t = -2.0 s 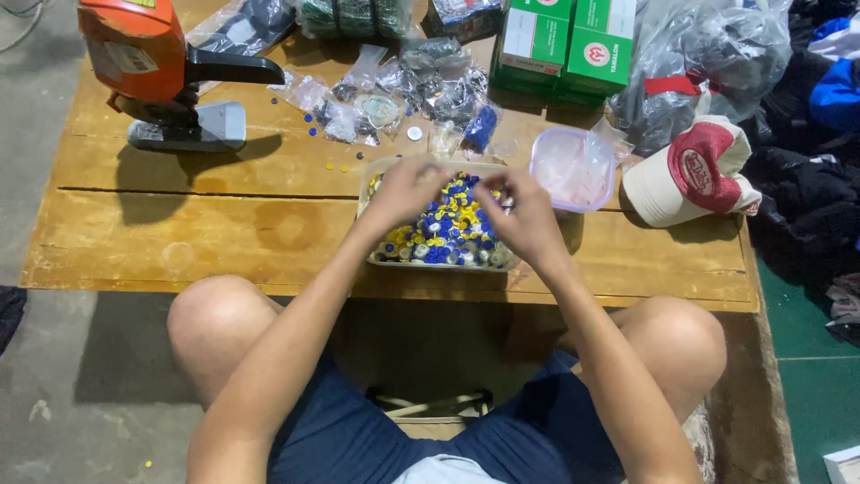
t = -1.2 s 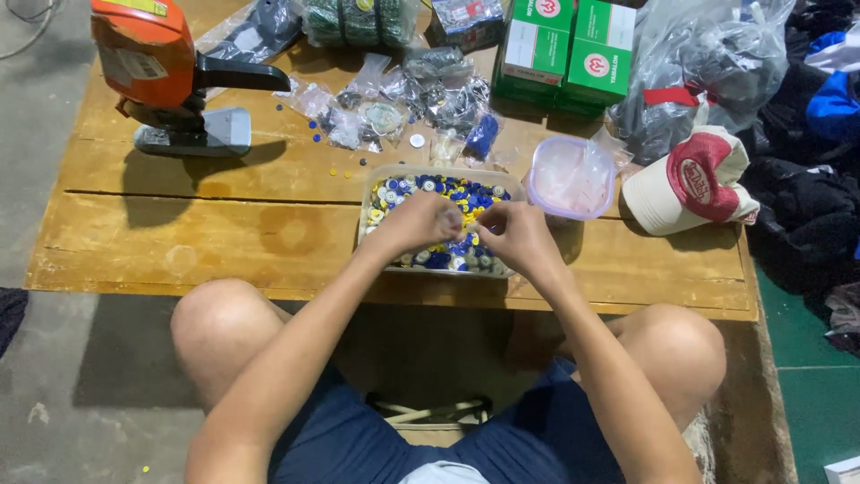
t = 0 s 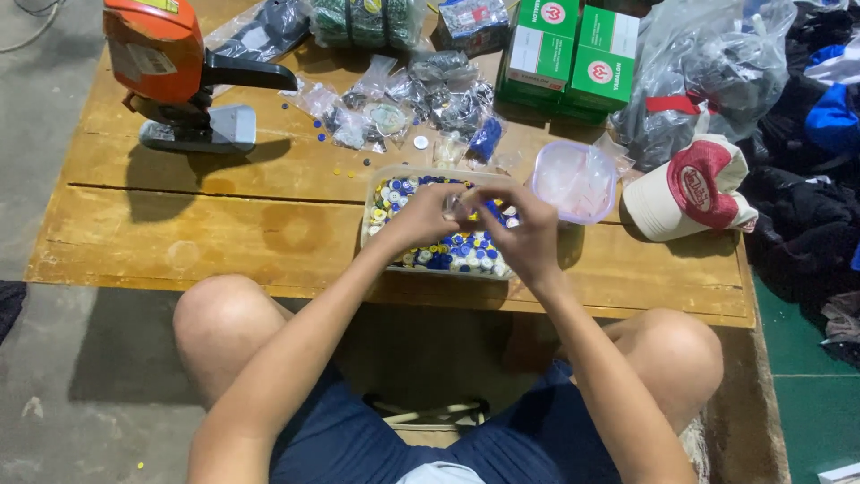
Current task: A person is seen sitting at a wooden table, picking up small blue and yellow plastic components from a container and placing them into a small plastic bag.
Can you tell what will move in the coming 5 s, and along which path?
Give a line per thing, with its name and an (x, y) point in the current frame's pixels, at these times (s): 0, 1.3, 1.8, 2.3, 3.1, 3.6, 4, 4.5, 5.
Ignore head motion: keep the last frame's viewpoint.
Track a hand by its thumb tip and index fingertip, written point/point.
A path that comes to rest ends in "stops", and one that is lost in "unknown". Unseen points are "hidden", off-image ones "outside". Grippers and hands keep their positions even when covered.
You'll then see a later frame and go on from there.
small clear plastic bag of buttons: (456, 207) (424, 178) (428, 205) (441, 188) (445, 188) (451, 197) (454, 203) (453, 203) (445, 190)
left hand: (475, 231)/(477, 215) (443, 201)/(431, 185) (421, 221)/(421, 206) (463, 204)/(456, 196) (464, 199)/(457, 186) (473, 220)/(466, 189) (479, 226)/(475, 191) (474, 226)/(477, 191) (458, 163)/(457, 161)
right hand: (470, 201)/(473, 189) (464, 222)/(461, 215) (477, 207)/(471, 196) (461, 208)/(457, 192) (472, 195)/(472, 184) (474, 204)/(465, 196) (480, 203)/(464, 182) (458, 210)/(460, 186) (497, 188)/(494, 181)

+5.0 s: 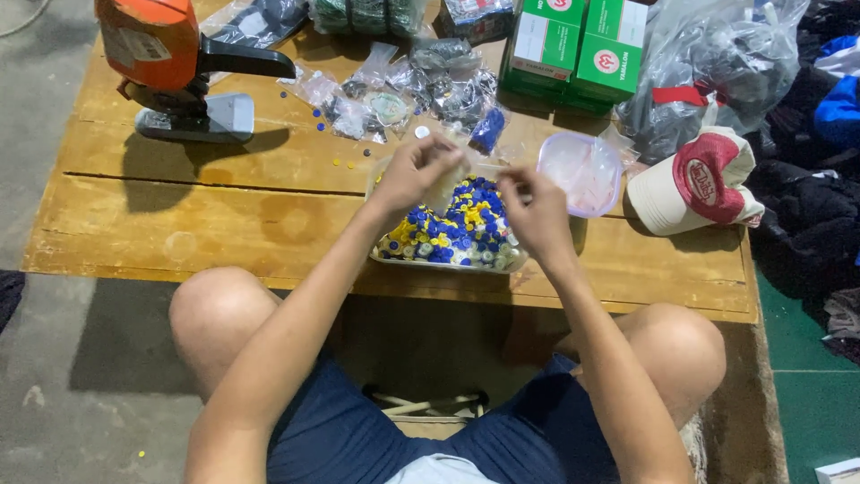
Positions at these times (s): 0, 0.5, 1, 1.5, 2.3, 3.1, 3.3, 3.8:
small clear plastic bag of buttons: (446, 183) (441, 182) (455, 239) (455, 216) (443, 199) (452, 213) (451, 212) (450, 188)
left hand: (460, 155)/(459, 153) (465, 172)/(465, 163) (455, 260)/(461, 237) (461, 230)/(465, 220) (453, 207)/(455, 196) (454, 223)/(460, 208) (453, 215)/(459, 205) (467, 193)/(469, 184)
right hand: (499, 181)/(496, 173) (484, 235)/(474, 224) (486, 263)/(475, 250) (478, 229)/(471, 221) (479, 215)/(476, 197) (478, 227)/(469, 217) (473, 220)/(470, 212) (474, 199)/(473, 184)

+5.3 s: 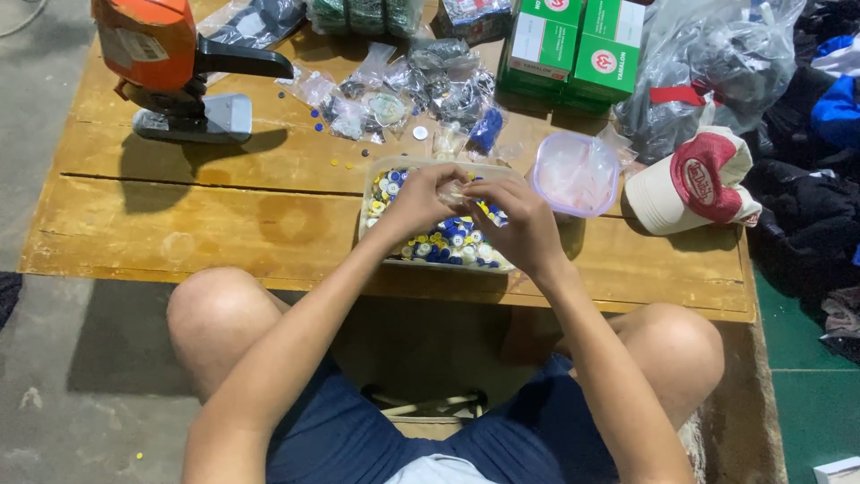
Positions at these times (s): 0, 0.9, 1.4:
small clear plastic bag of buttons: (453, 194) (462, 199) (442, 172)
left hand: (477, 216)/(472, 187) (486, 226)/(490, 193) (470, 174)/(472, 170)
right hand: (468, 203)/(460, 192) (475, 190)/(479, 186) (474, 243)/(472, 236)

